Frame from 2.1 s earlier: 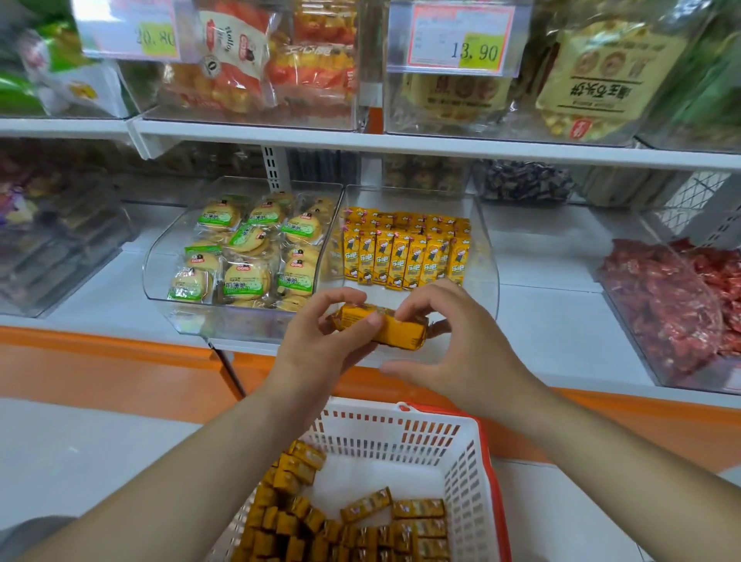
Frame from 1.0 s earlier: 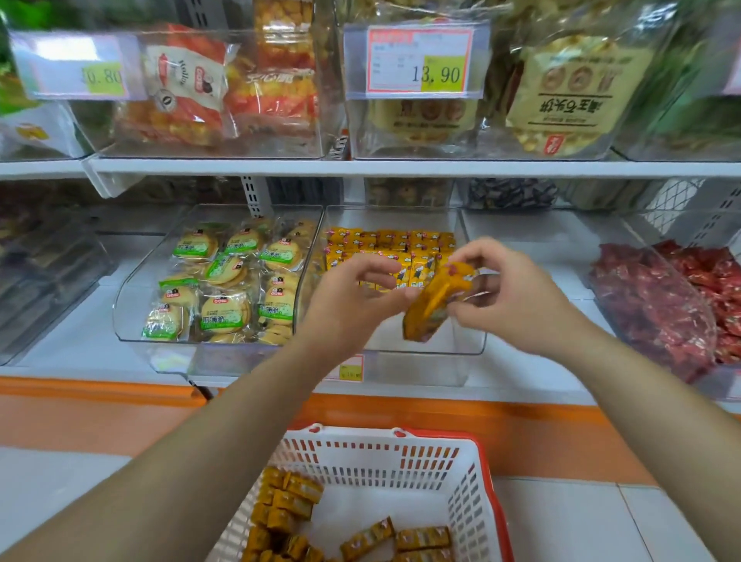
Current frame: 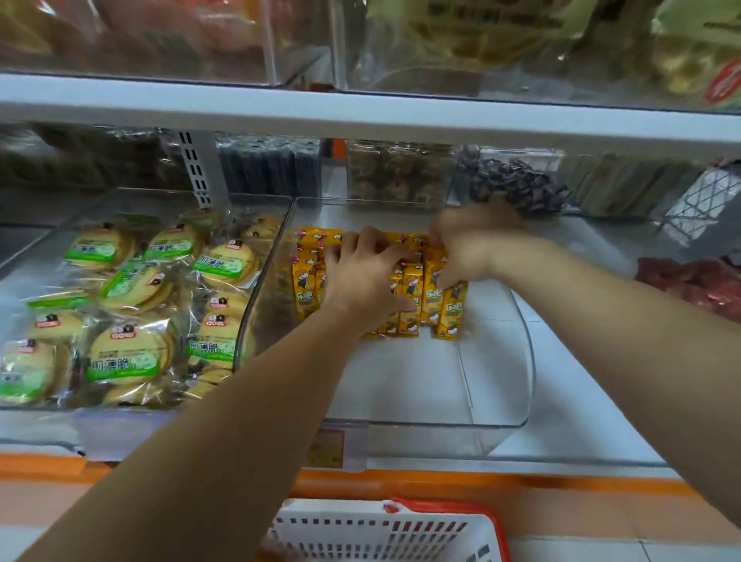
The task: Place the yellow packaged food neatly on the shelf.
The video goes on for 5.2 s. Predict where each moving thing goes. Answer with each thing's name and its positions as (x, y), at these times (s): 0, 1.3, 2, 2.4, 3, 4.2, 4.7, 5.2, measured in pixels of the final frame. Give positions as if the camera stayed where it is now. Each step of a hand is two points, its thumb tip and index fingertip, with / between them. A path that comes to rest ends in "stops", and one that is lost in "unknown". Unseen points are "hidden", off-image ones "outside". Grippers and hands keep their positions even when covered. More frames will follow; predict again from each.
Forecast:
left hand: (415, 303)/(407, 249) (402, 333)/(423, 230) (399, 324)/(398, 226) (441, 315)/(458, 249) (384, 470)/(381, 470) outside outside outside
right hand: (432, 285)/(442, 248) (467, 334)/(496, 249) (471, 332)/(498, 253) (472, 331)/(498, 253) (422, 432)/(413, 390) outside outside outside

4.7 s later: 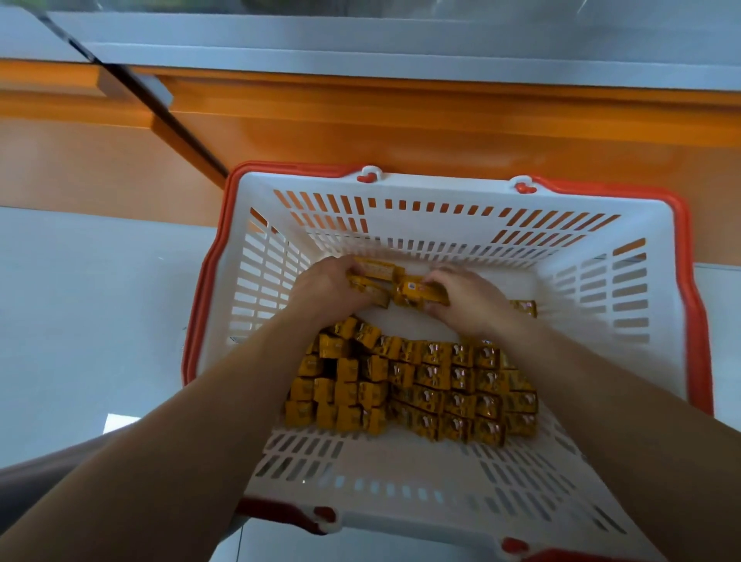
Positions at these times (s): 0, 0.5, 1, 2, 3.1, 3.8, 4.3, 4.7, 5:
yellow snack pack: (424, 291) (424, 311) (430, 296) hidden hidden hidden outside outside outside
right hand: (420, 305)/(418, 284) (416, 336)/(428, 301) (417, 325)/(427, 312) unknown

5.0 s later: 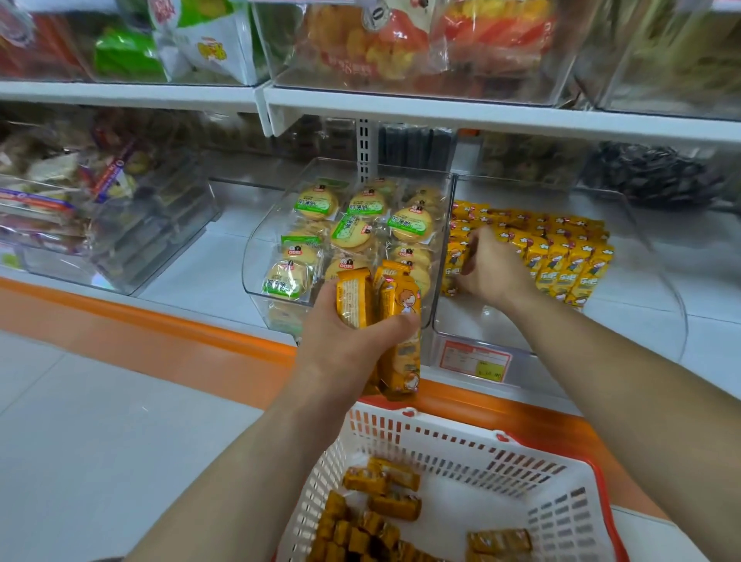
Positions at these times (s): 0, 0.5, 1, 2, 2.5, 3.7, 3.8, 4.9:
yellow snack pack: (399, 334) (403, 331) (462, 362) (501, 264) (473, 266) stops
yellow snack pack: (386, 284) (389, 282) (401, 297) (427, 329) (425, 325) (482, 359) (510, 371) (535, 283)
yellow snack pack: (354, 315) (356, 316) (410, 347) (382, 343) (382, 342) (437, 370) (464, 383) (411, 345)
left hand: (416, 318)/(387, 285) (418, 314)/(388, 284) (487, 337)/(460, 322) (425, 328)/(421, 321) (428, 325)/(423, 327) (487, 352)/(484, 352) (522, 371)/(515, 363) (439, 334)/(427, 303)
right hand: (455, 280)/(471, 247) (457, 272)/(480, 236) (466, 379)/(470, 340) (487, 278)/(511, 257) (465, 275)/(482, 272) (499, 321)/(487, 310) (514, 334)/(497, 322) (534, 286)/(560, 253)

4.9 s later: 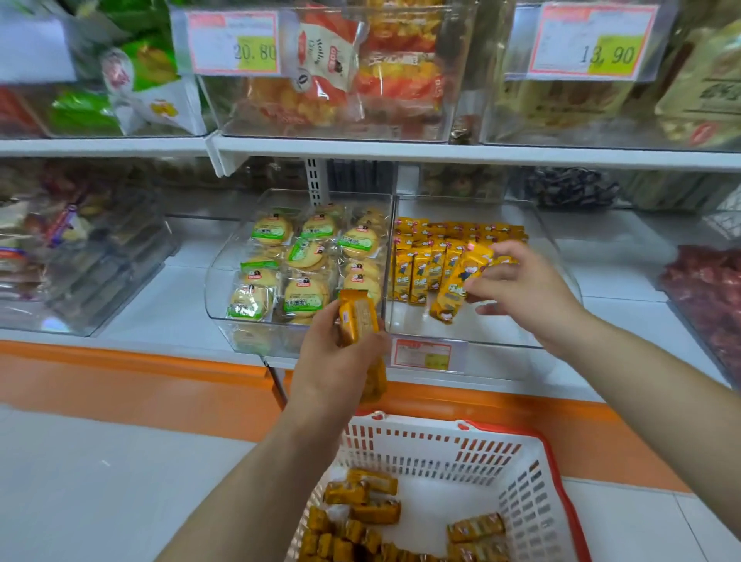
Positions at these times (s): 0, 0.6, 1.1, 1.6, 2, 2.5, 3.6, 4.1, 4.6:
yellow snack pack: (461, 282) (437, 278) stops
yellow snack pack: (362, 344) (355, 330) (382, 341) (463, 398) (468, 361) (448, 327) (470, 285) (465, 351) (465, 351)
left hand: (384, 332)/(373, 307) (377, 327)/(363, 301) (405, 346)/(392, 314) (484, 416)/(470, 360) (456, 369)/(443, 352) (437, 342)/(418, 327) (413, 352)/(401, 329) (381, 510)/(367, 485) (360, 499)/(348, 480)
right hand: (461, 284)/(479, 255) (446, 281)/(447, 280) (438, 303)/(436, 305) (448, 354)/(466, 359) (478, 327)/(476, 315) (468, 307)/(462, 288) (462, 300)/(472, 288) (436, 514)/(437, 498) (475, 532)/(458, 517)

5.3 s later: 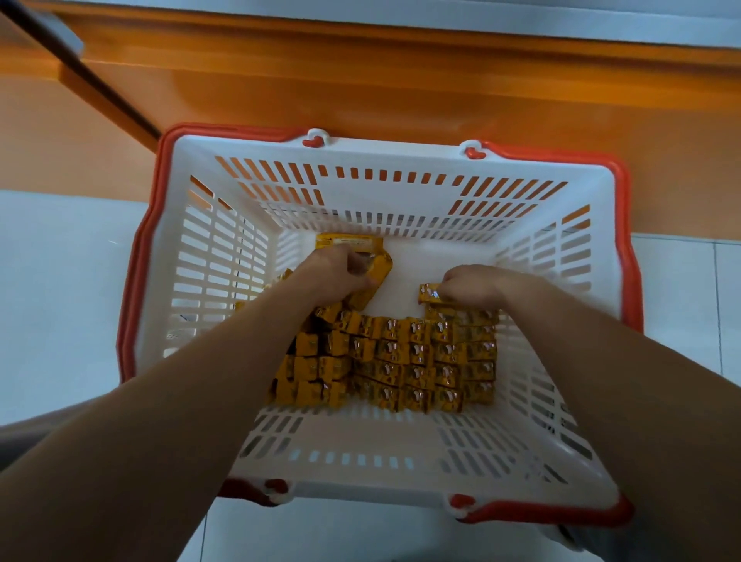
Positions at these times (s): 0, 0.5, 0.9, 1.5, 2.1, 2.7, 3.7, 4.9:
yellow snack pack: (440, 294) (433, 282) (438, 239) hidden hidden hidden outside outside
yellow snack pack: (369, 282) (380, 291) (378, 256) hidden hidden hidden hidden hidden
yellow snack pack: (347, 266) (371, 270) (360, 238) hidden hidden hidden hidden hidden
left hand: (370, 278)/(358, 265) (388, 296)/(360, 276) (390, 247)/(369, 260) unknown
right hand: (438, 289)/(443, 295) (431, 296)/(436, 284) (423, 251)/(417, 233) unknown

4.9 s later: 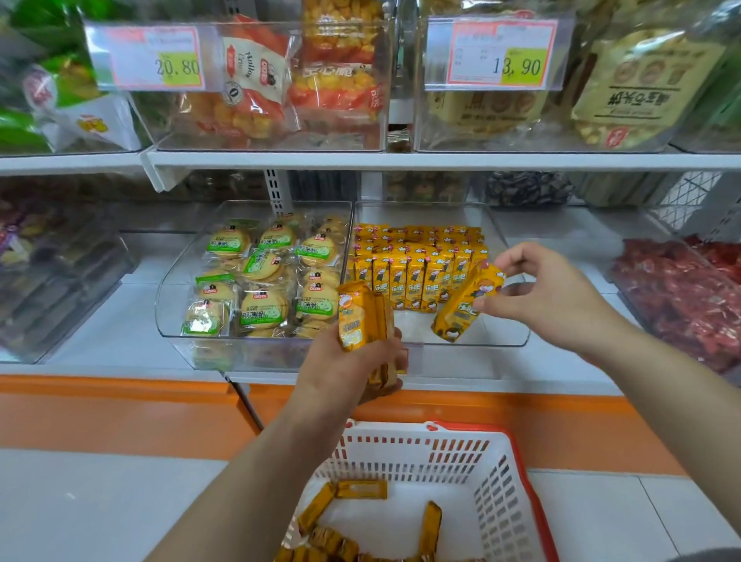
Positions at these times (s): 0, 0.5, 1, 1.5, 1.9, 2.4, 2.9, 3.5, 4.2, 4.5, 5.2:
yellow snack pack: (468, 300) (457, 278) (453, 287) stops
yellow snack pack: (383, 340) (390, 335) (398, 340) (388, 335) (426, 352) (453, 355) (447, 383) (486, 290) (475, 284) stops
yellow snack pack: (358, 330) (364, 326) (374, 331) (363, 328) (393, 346) (396, 360) (376, 346) (384, 353) (396, 352) (410, 361) (443, 352)
left hand: (396, 343)/(392, 334) (403, 334)/(391, 317) (412, 339)/(400, 327) (401, 336)/(392, 324) (435, 367)/(432, 351) (446, 379)/(429, 347) (424, 358)/(406, 329) (403, 360)/(403, 338) (412, 360)/(411, 330) (425, 373)/(417, 343) (430, 350)/(412, 326)
right hand: (469, 306)/(491, 275) (455, 272)/(460, 247) (452, 277)/(458, 260) (450, 270)/(461, 255) (418, 320)/(410, 300) (468, 350)/(456, 322) (448, 398)/(425, 343) (492, 293)/(491, 265) (475, 276)/(474, 255) (459, 308)/(462, 287) (464, 348)/(460, 343)

